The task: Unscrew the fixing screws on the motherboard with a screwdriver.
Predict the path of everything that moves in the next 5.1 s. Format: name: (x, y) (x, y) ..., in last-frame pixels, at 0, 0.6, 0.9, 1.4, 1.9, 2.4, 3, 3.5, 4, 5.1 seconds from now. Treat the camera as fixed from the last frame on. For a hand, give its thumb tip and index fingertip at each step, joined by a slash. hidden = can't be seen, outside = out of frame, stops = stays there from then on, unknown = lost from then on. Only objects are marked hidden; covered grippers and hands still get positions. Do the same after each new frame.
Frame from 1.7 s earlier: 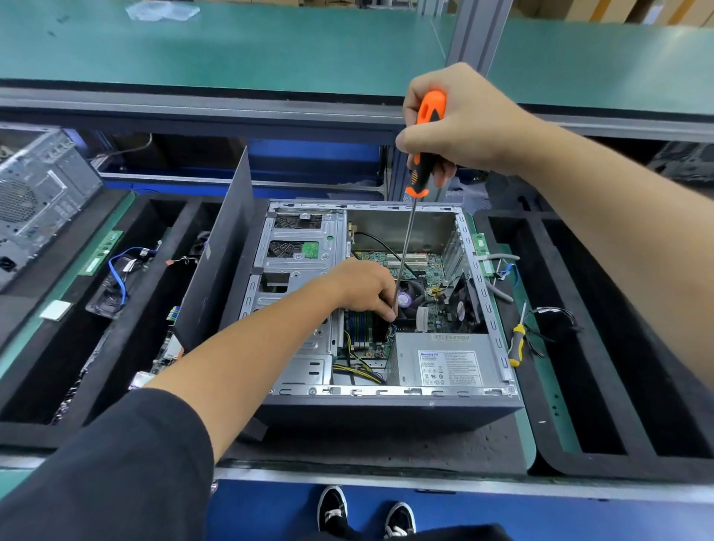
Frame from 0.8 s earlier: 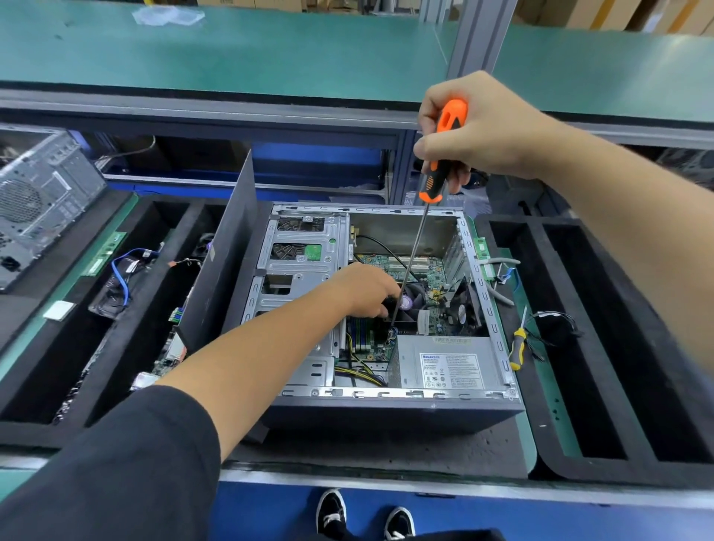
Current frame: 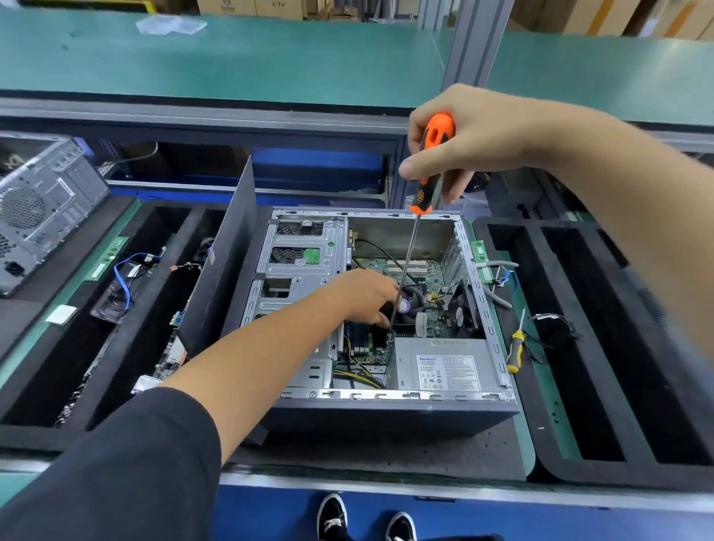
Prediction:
left hand: (393, 324)/(401, 305) (388, 319)/(401, 299) (387, 320)/(410, 285) (387, 319)/(398, 294) (385, 318)/(417, 276) (385, 317)/(406, 289) stops
right hand: (395, 165)/(421, 162) (416, 162)/(431, 169) (409, 175)/(418, 179) (416, 175)/(415, 162) (425, 148)/(441, 167) (429, 180)/(408, 163) (386, 165)/(402, 159) (417, 172)/(421, 151) (386, 152)/(409, 149) (433, 172)/(412, 163)

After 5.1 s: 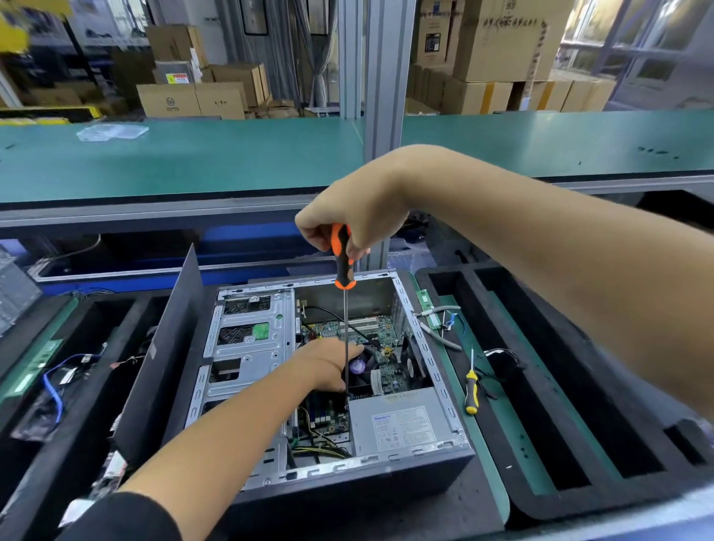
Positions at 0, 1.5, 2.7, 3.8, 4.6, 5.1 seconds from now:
right hand: (349, 247)/(330, 242) (312, 229)/(352, 235) (314, 256)/(314, 245) (319, 224)/(370, 233) (313, 246)/(334, 240) (321, 260)/(330, 240)

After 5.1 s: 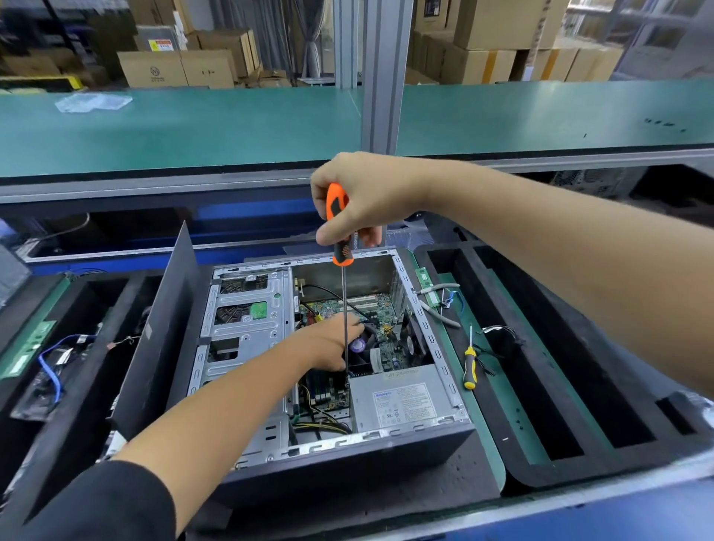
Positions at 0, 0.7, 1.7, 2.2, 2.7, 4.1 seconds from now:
orange and black long screwdriver: (343, 264) (395, 247) (384, 258) (386, 256) (387, 258) (390, 269)
left hand: (342, 362)/(358, 328) (369, 361)/(393, 342) (367, 369)/(369, 357) (372, 366)/(379, 350) (368, 363)/(379, 363) (368, 361)/(382, 346)
right hand: (320, 235)/(328, 214) (380, 206)/(385, 199) (369, 218)/(375, 212) (372, 217)/(378, 211) (375, 218)/(382, 212) (356, 216)/(401, 225)

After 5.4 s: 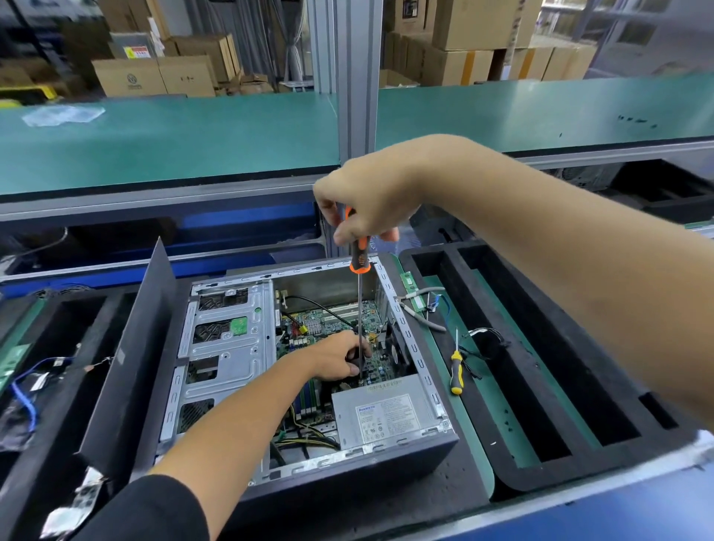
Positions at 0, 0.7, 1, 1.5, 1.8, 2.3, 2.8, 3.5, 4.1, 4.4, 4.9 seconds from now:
right hand: (333, 233)/(345, 226) (309, 209)/(346, 223) (345, 233)/(338, 239) (313, 199)/(351, 214) (319, 227)/(335, 228) (296, 218)/(332, 222) (352, 226)/(365, 225) (336, 205)/(370, 216) (321, 243)/(341, 216) (320, 219)/(335, 212) (318, 231)/(335, 205)

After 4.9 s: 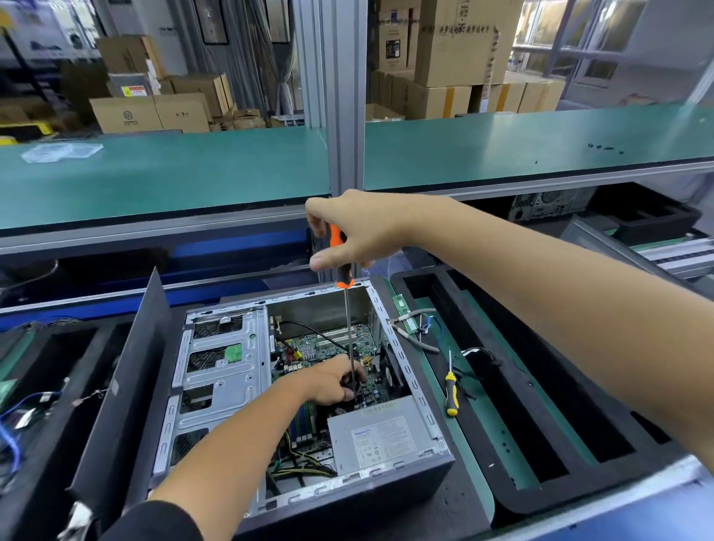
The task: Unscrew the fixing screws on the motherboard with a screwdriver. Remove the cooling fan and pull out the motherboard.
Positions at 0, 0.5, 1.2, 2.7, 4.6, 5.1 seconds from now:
orange and black long screwdriver: (346, 287) (340, 296) (351, 296) (328, 274) (404, 332) (392, 346)
left hand: (350, 391)/(368, 378) (350, 390)/(366, 378) (351, 390)/(367, 379) (367, 376)/(366, 378) (417, 372)/(413, 358) unknown
right hand: (312, 258)/(327, 233) (317, 254)/(315, 254) (321, 252)/(333, 249) (308, 247)/(319, 235) (392, 318)/(404, 318) (396, 335)/(393, 335)

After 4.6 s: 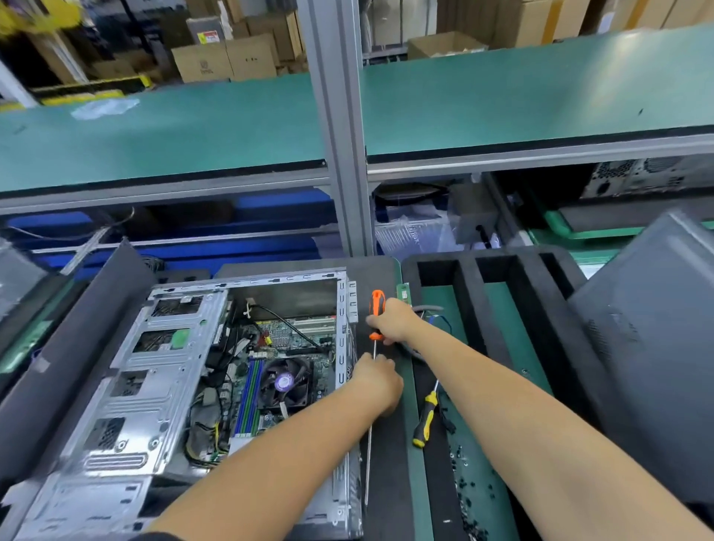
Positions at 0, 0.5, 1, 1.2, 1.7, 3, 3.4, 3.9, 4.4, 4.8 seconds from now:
orange and black long screwdriver: (376, 340) (362, 353) hidden hidden hidden hidden hidden (370, 338) stops
black cooling fan with purple hub: (284, 382) (284, 382) (284, 382) (284, 382) (277, 384) (283, 289) (408, 290) (559, 296) (526, 283) (512, 290)
right hand: (369, 319)/(380, 323) (369, 340)/(369, 339) (276, 280)/(270, 291) (264, 304)/(257, 306) (263, 415)/(276, 361) (282, 318)/(282, 271) (415, 321)/(407, 269) (578, 325)/(561, 279) (540, 306)/(531, 270) (521, 307)/(514, 275)

